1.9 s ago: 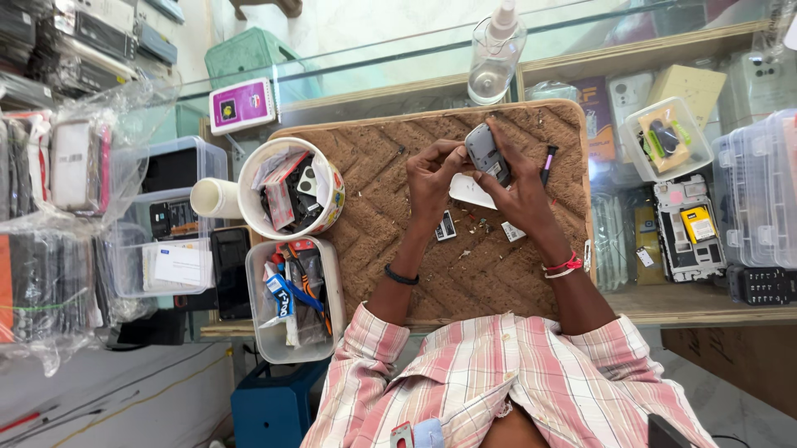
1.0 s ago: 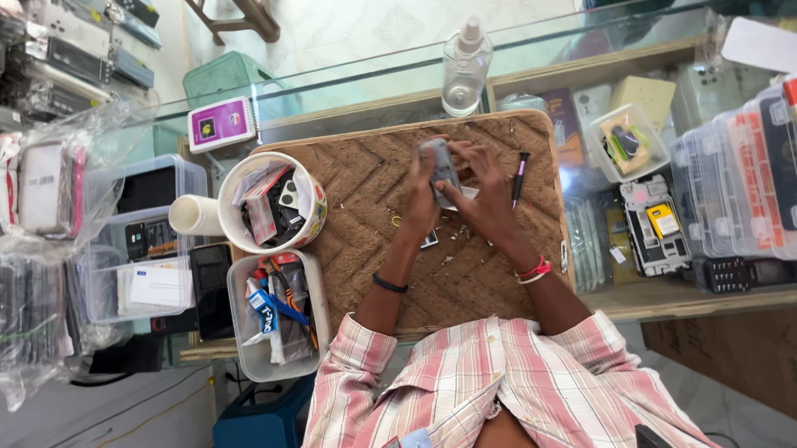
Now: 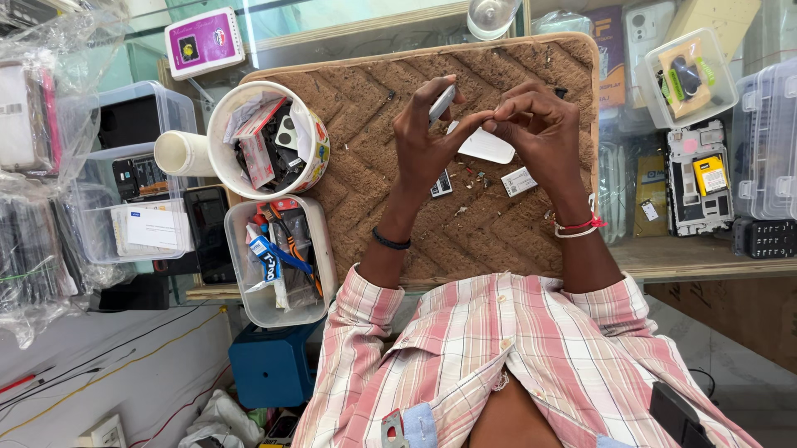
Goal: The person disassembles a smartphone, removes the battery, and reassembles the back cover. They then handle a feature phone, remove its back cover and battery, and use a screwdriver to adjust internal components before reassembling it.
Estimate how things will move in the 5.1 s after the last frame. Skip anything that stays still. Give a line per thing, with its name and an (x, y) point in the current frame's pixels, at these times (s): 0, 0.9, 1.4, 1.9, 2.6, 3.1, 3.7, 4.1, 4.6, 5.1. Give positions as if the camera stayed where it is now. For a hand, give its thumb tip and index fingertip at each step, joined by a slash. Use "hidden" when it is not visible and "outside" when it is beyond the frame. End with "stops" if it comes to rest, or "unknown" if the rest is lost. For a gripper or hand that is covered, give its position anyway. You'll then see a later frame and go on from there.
grey feature phone without back cover: (442, 106) (441, 106) (436, 100) (441, 99) (458, 104) (446, 108) (447, 108) (447, 109) (454, 111) (480, 117)
left hand: (488, 118)/(452, 79) (489, 114)/(457, 72) (472, 96)/(450, 67) (469, 90)/(453, 66) (457, 90)/(468, 52) (495, 127)/(462, 68) (498, 125)/(464, 68) (501, 130)/(464, 72) (501, 129)/(472, 71) (511, 121)/(497, 75)
right hand: (487, 125)/(497, 116) (491, 122)/(502, 119) (498, 115)/(510, 114) (518, 127)/(524, 136) (510, 114)/(514, 113) (493, 132)/(502, 123) (492, 127)/(504, 123) (493, 130)/(508, 127) (493, 128)/(511, 128) (508, 123)/(520, 126)

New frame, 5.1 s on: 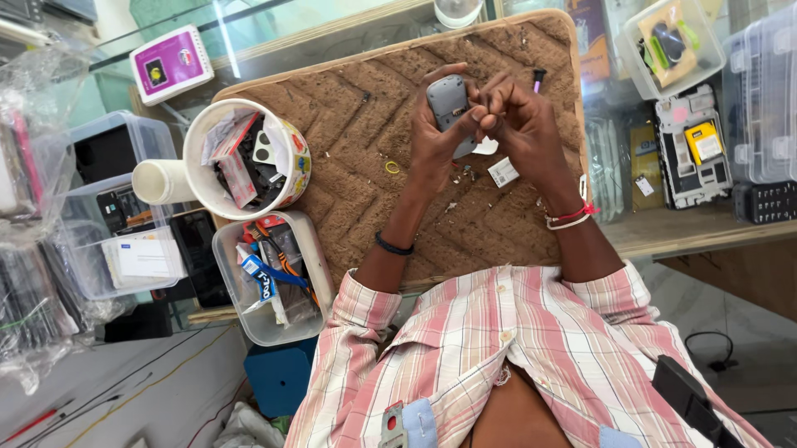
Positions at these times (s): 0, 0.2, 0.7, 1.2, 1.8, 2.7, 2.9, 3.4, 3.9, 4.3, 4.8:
grey feature phone without back cover: (452, 113) (443, 109) (417, 99) (421, 103) (428, 103) (440, 102) (447, 103) (451, 102) (450, 110) (446, 111) (442, 99)
left hand: (483, 114)/(465, 68) (458, 100)/(453, 62) (417, 81)/(420, 50) (419, 83)/(424, 51) (419, 82)/(433, 51) (469, 104)/(451, 55) (478, 107)/(462, 61) (492, 113)/(467, 62) (463, 98)/(463, 60) (469, 110)/(457, 64) (397, 81)/(431, 42)
right hand: (480, 117)/(494, 118) (492, 109)/(509, 108) (508, 100)/(521, 103) (505, 111)/(517, 121) (516, 101)/(511, 92) (481, 121)/(490, 110) (479, 117)/(488, 109) (481, 122)/(500, 123) (492, 117)/(499, 114) (497, 110)/(501, 103) (455, 143)/(472, 107)

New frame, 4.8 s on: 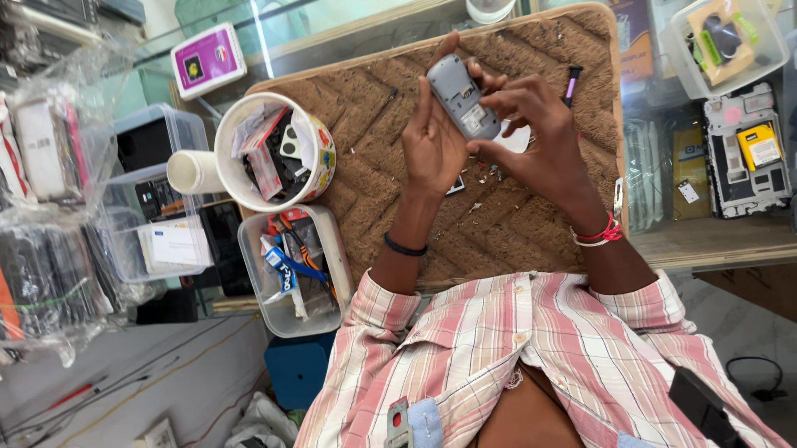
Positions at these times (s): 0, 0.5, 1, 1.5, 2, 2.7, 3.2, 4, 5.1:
grey feature phone without back cover: (463, 100) (482, 96) (479, 103) (476, 109) (478, 118) (481, 115) (484, 117) (484, 121) (481, 101)
left hand: (420, 81)/(454, 43) (474, 104)/(463, 45) (463, 103)/(456, 52) (457, 108)/(461, 62) (453, 116)/(461, 86) (459, 119)/(464, 86) (460, 125)/(467, 97) (464, 122)/(468, 109) (491, 114)/(468, 51)
right hand: (475, 143)/(494, 108) (484, 140)/(496, 70) (479, 147)/(487, 78) (472, 153)/(481, 87) (481, 155)/(481, 94) (486, 144)/(484, 88) (493, 139)/(487, 88) (502, 135)/(486, 99) (516, 111)/(510, 94)

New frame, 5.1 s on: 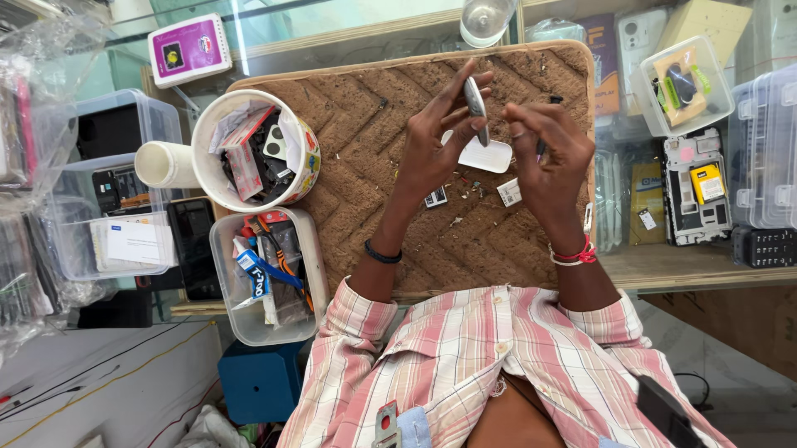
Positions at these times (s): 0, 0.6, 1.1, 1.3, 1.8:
left hand: (485, 123)/(467, 61) (504, 134)/(493, 73) (496, 134)/(486, 78) (492, 132)/(482, 78) (490, 127)/(481, 78)
right hand: (510, 121)/(507, 105) (512, 119)/(511, 104) (499, 124)/(498, 106) (497, 126)/(493, 103) (487, 136)/(487, 102)

